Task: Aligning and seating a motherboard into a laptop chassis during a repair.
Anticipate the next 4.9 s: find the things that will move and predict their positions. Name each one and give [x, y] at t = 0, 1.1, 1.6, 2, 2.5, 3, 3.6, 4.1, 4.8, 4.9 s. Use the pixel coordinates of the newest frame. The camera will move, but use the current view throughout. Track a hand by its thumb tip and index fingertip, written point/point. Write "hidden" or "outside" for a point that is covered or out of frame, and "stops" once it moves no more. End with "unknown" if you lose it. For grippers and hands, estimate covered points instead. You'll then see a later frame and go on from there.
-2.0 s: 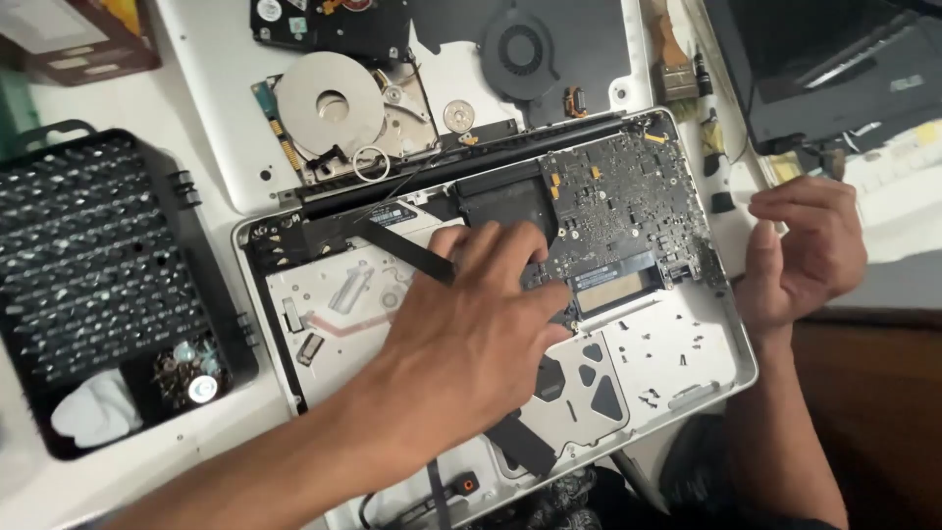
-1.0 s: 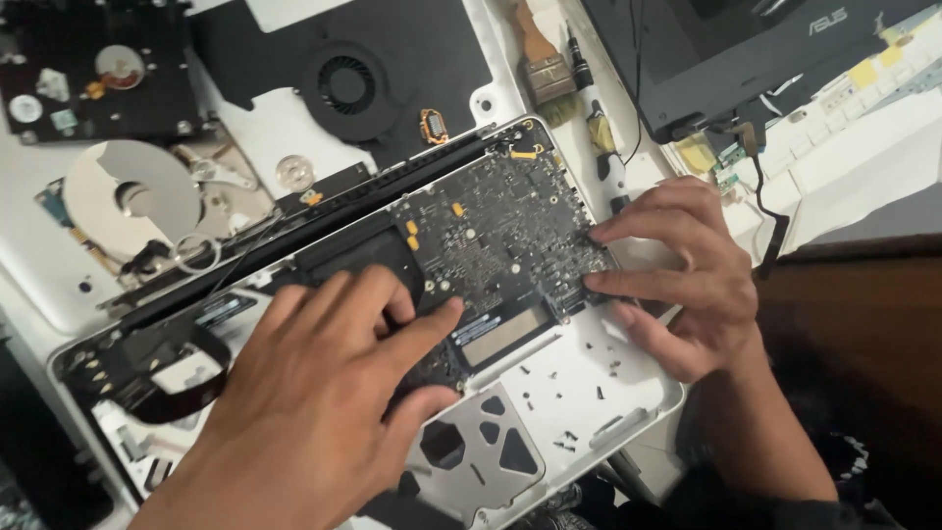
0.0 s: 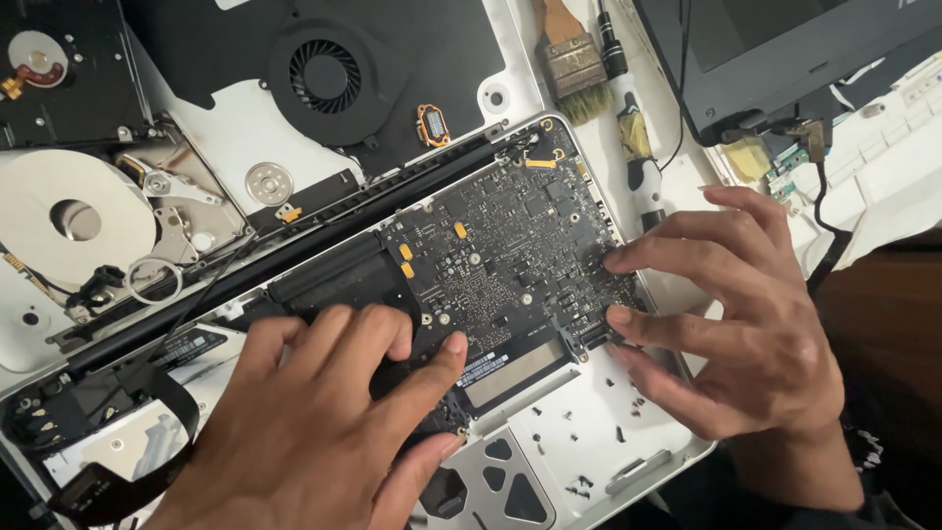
black laptop motherboard: [493, 287] [504, 289] [512, 286] [502, 288] [503, 288] [491, 290] stops
left hand: [446, 447]/[459, 346] [468, 425]/[457, 346] [494, 426]/[461, 327] [488, 424]/[440, 294] [497, 434]/[448, 302] [449, 464]/[431, 428] [424, 483]/[399, 458] [409, 473]/[377, 476] [453, 492]/[416, 473] [451, 455]/[406, 431]
right hand: [614, 353]/[619, 335] [632, 352]/[677, 306] [633, 351]/[679, 309] [634, 356]/[672, 312] [631, 352]/[665, 317] [619, 345]/[658, 313] [619, 331]/[650, 330] [620, 335]/[651, 322] [621, 329]/[653, 333] [621, 335]/[652, 333]

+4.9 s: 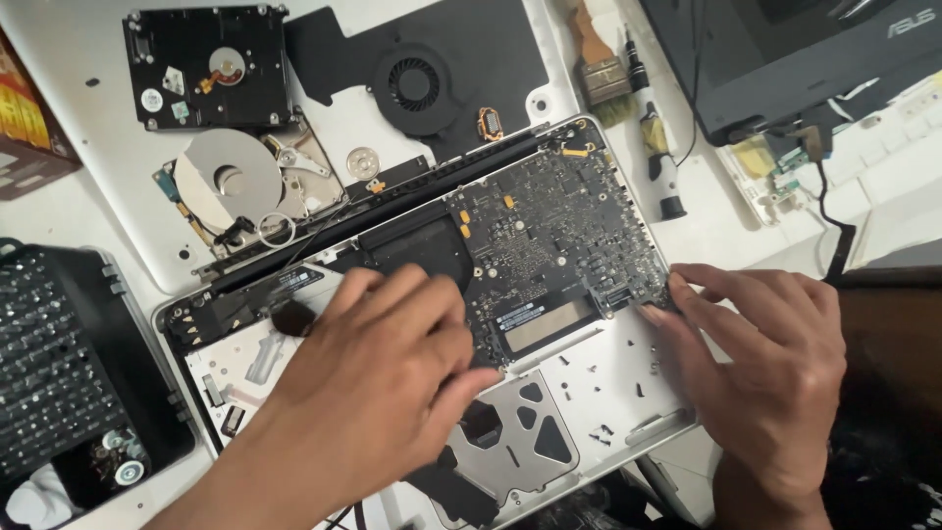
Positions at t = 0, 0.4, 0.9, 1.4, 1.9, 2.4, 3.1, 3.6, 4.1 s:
black laptop motherboard: [537, 258] [538, 257] [540, 260] [545, 258] [549, 258] [555, 253] [559, 253] stops
left hand: [496, 381]/[459, 366] [503, 396]/[471, 301] [514, 394]/[478, 302] [518, 394]/[484, 308] [510, 391]/[481, 288] [514, 388]/[489, 292] [515, 388]/[506, 294] [519, 370]/[498, 296] [526, 365]/[500, 300]
right hand: [642, 304]/[669, 300] [641, 306]/[674, 300] [646, 310]/[677, 298] [653, 303]/[687, 303] [655, 308]/[692, 318] [654, 308]/[690, 315] [657, 312]/[701, 277] [678, 317]/[706, 281] [668, 320]/[694, 297]

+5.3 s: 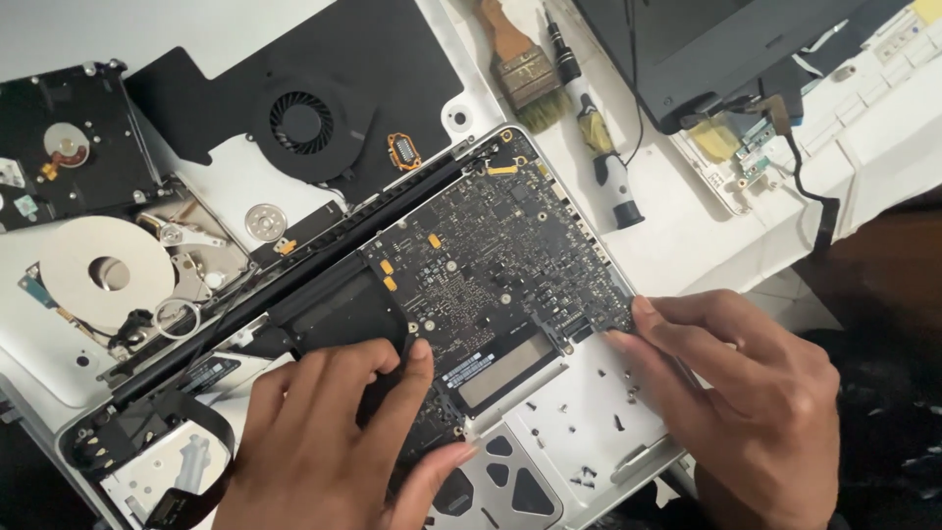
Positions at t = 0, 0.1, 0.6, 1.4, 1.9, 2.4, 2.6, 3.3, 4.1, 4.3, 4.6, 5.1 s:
black laptop motherboard: [478, 299] [479, 301] [475, 305] [475, 304] [469, 304] [460, 311] [450, 313] [471, 303] [490, 321] [487, 322] [480, 332] [482, 334]
black flat ribbon cable: [218, 427] [218, 427] [218, 427] [218, 427] [186, 422] [176, 425] stops
left hand: [468, 441]/[427, 355] [463, 441]/[427, 357] [454, 450]/[425, 360] [452, 496]/[433, 353] [419, 486]/[426, 337] [413, 512]/[426, 352] [412, 510]/[419, 352] [455, 500]/[424, 375] [469, 491]/[421, 420] [476, 499]/[415, 431] [468, 507]/[404, 453] [491, 518]/[422, 424]
right hand: [614, 341]/[635, 328] [612, 343]/[632, 328] [601, 344]/[634, 343] [593, 350]/[629, 321] [597, 342]/[624, 316] [594, 343]/[616, 329] [600, 347]/[620, 341] [613, 347]/[628, 328] [617, 349]/[645, 327] [619, 349]/[637, 328] [623, 348]/[636, 336] [582, 370]/[630, 305]

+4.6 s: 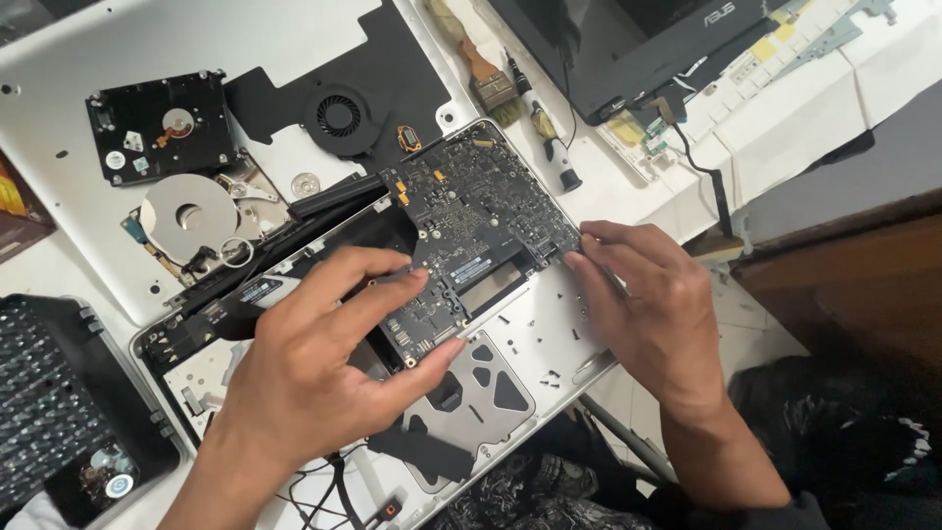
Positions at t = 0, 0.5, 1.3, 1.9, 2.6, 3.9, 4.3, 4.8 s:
black laptop motherboard: [468, 231] [469, 226] [444, 241] [439, 197] [495, 123] [525, 82] [520, 83] [511, 90]
left hand: [461, 350]/[419, 280] [478, 346]/[431, 257] [427, 354]/[389, 317] [385, 261]/[356, 233] [282, 248]/[264, 209] [325, 294]/[327, 280] [330, 293]/[331, 276] [332, 288]/[327, 271]
right hand: [571, 259]/[578, 249] [542, 272]/[570, 220] [539, 263]/[539, 235] [557, 154]/[579, 142] [574, 99]/[597, 83] [603, 77]/[631, 66] [600, 91]/[634, 91] [600, 131]/[628, 141]

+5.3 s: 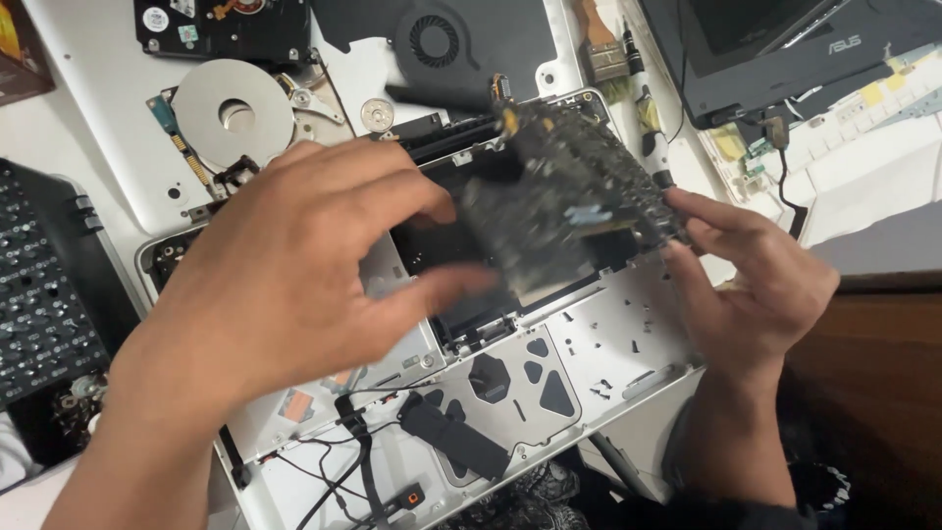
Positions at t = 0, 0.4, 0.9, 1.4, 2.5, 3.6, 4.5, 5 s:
black laptop motherboard: [567, 191] [576, 184] [651, 86] [596, 61] [538, 161] [513, 170] stops
white and black screwdriver with yellow tape: [646, 112] [646, 112] [646, 112] [646, 112] [646, 112] [885, 158] [906, 152] [916, 152]
left hand: [489, 303]/[445, 227] [503, 309]/[469, 204] [483, 274]/[447, 231] [475, 207]/[409, 78] [376, 179]/[384, 162] [376, 185]/[377, 170] [386, 180]/[388, 169] [378, 180]/[388, 170]
right hand: [664, 229]/[693, 235] [686, 215]/[709, 202] [723, 156]/[758, 179] [726, 134]/[773, 135] [663, 192]/[699, 230] [887, 261]/[854, 263] stops

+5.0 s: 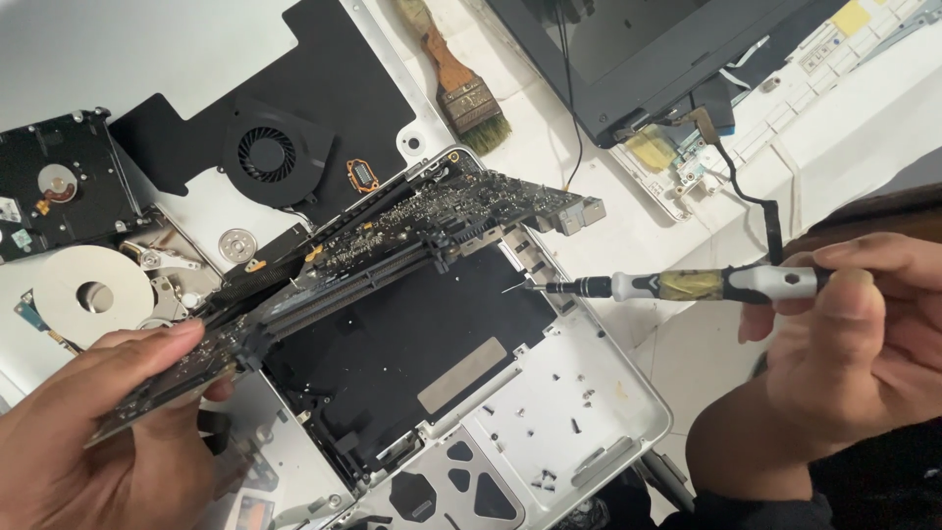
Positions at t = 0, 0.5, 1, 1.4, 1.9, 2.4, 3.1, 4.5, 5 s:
black laptop motherboard: [368, 262] [369, 263] [371, 262] [371, 263] [372, 264] [372, 266] [373, 264] [391, 242] [389, 247]
white and black screwdriver with yellow tape: [689, 284] [682, 276] [680, 271] [665, 281] [644, 280] [637, 308] [653, 308] [704, 310] [707, 310]
left hand: [172, 354]/[200, 327] [180, 357]/[207, 328] [177, 353]/[210, 332] [173, 355]/[214, 330] [178, 359]/[207, 335] [182, 366]/[208, 334] [192, 369]/[212, 333] [221, 395]/[212, 289] [210, 407]/[205, 301]
right hand: [853, 272]/[826, 266] [845, 262]/[823, 259] [837, 253]/[817, 252] [827, 264]/[807, 262] [795, 266]/[786, 257] [787, 324]/[787, 297] [806, 341]/[801, 317] [874, 334]/[847, 311] [880, 331]/[855, 319]

